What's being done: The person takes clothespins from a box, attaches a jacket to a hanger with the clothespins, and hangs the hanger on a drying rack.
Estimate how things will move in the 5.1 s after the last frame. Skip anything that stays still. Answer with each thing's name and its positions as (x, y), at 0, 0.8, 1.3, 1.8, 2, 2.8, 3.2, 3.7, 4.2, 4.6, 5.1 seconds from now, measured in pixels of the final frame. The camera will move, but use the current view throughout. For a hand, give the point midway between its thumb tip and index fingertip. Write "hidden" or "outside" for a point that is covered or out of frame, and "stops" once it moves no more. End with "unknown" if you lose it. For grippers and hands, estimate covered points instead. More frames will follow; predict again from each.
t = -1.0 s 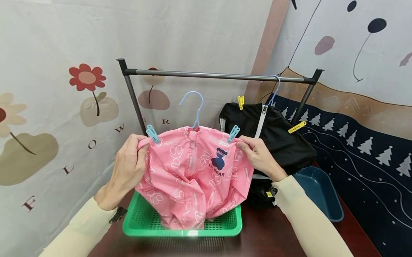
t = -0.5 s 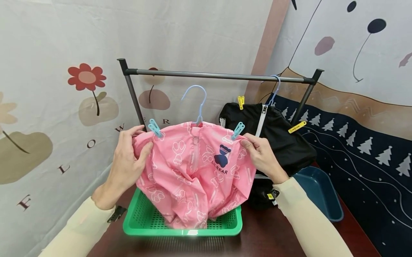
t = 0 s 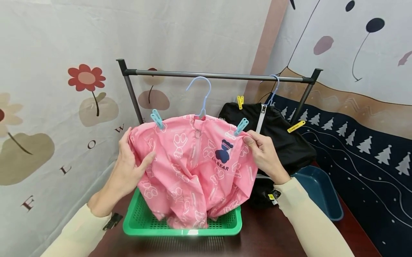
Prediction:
pink jacket pinned to a blue hanger: (192, 164) (197, 156) (202, 157) (208, 157) (212, 157) (213, 155) (214, 155) (216, 153) (226, 139) (243, 137) (250, 146)
left hand: (137, 142) (149, 153) (166, 164) (195, 178) (203, 181) (223, 184) (218, 177) (207, 163) (211, 144) (232, 141) (251, 164)
right hand: (237, 140) (242, 130) (243, 131) (244, 134) (244, 136) (242, 142) (241, 144) (241, 144) (253, 136) (273, 128) (275, 133)

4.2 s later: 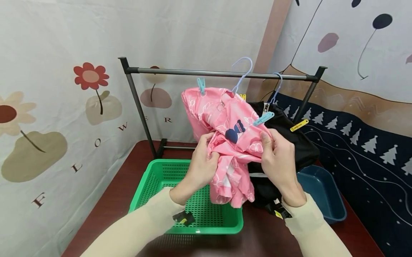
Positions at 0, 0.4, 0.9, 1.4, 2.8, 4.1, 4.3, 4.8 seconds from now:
pink jacket pinned to a blue hanger: (227, 138) (245, 135) (252, 145) (256, 147) (256, 149) (251, 145) stops
left hand: (212, 142) (234, 140) (252, 163) (240, 159) (218, 155) (203, 150) (201, 152) (195, 155)
right hand: (255, 135) (275, 127) (278, 132) (280, 132) (284, 135) (280, 127) (277, 125) (274, 122)

